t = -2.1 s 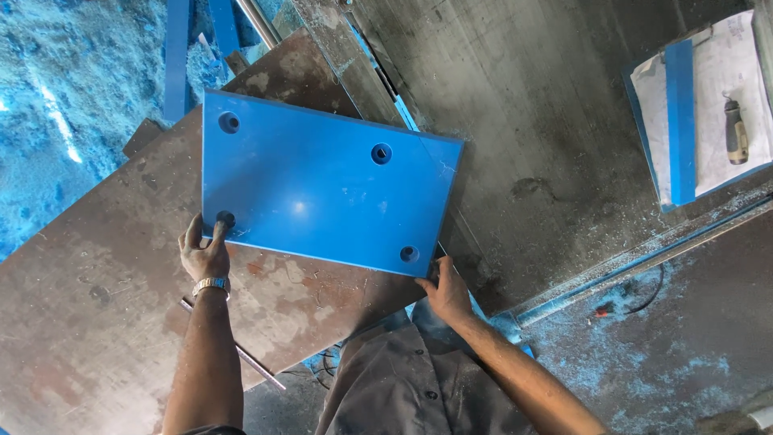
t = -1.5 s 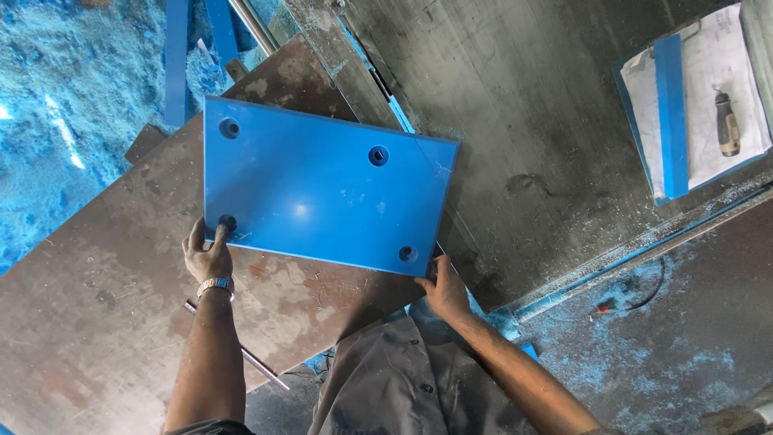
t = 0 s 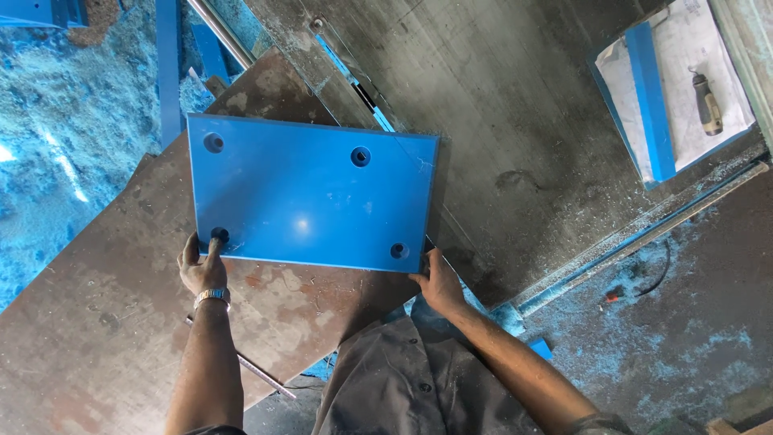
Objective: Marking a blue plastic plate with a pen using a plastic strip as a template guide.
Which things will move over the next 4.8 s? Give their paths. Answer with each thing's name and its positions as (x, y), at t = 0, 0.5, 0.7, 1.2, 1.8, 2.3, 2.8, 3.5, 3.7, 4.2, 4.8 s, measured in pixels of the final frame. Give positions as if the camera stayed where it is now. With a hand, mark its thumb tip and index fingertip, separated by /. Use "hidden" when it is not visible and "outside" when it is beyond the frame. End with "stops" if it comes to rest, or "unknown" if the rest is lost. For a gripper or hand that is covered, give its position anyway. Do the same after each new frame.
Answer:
left hand: (218, 240)/(199, 233) (218, 241)/(199, 235) (217, 241)/(198, 234) (219, 241)/(199, 234) (219, 240)/(201, 232) (219, 240)/(200, 232) (220, 241)/(200, 234) (220, 241)/(200, 234) (218, 241)/(199, 235) (308, 203)/(276, 181) (326, 199)/(294, 173)
right hand: (412, 275)/(427, 257) (412, 276)/(427, 258) (412, 277)/(427, 258) (412, 277)/(427, 261) (413, 276)/(428, 259) (414, 277)/(427, 261) (413, 276)/(428, 261) (413, 276)/(427, 261) (413, 277)/(426, 260) (412, 264)/(430, 259) (417, 258)/(438, 261)

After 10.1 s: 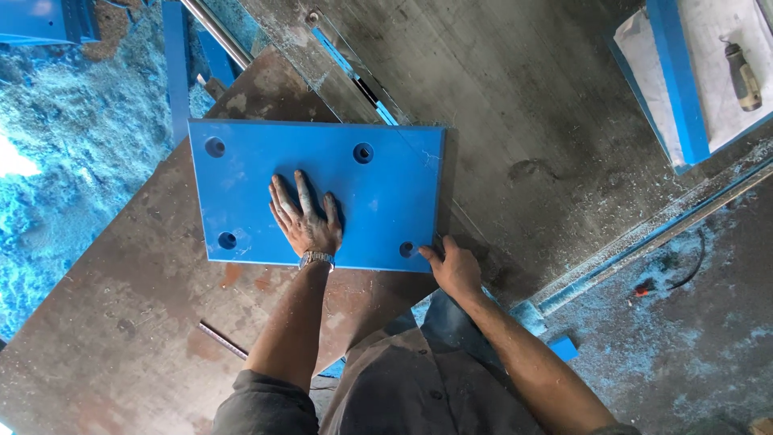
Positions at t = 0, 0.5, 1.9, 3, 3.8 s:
blue plastic plate with four holes: (318, 195) (318, 193) (317, 194) (317, 195) (296, 219)
left hand: (328, 194)/(295, 170) (329, 194)/(296, 169) (329, 196)/(296, 170) (325, 210)/(292, 187) (336, 377)/(336, 368)
right hand: (421, 251)/(442, 253) (421, 252)/(443, 255) (423, 254)/(446, 257) (431, 250)/(457, 243) (370, 296)/(385, 317)

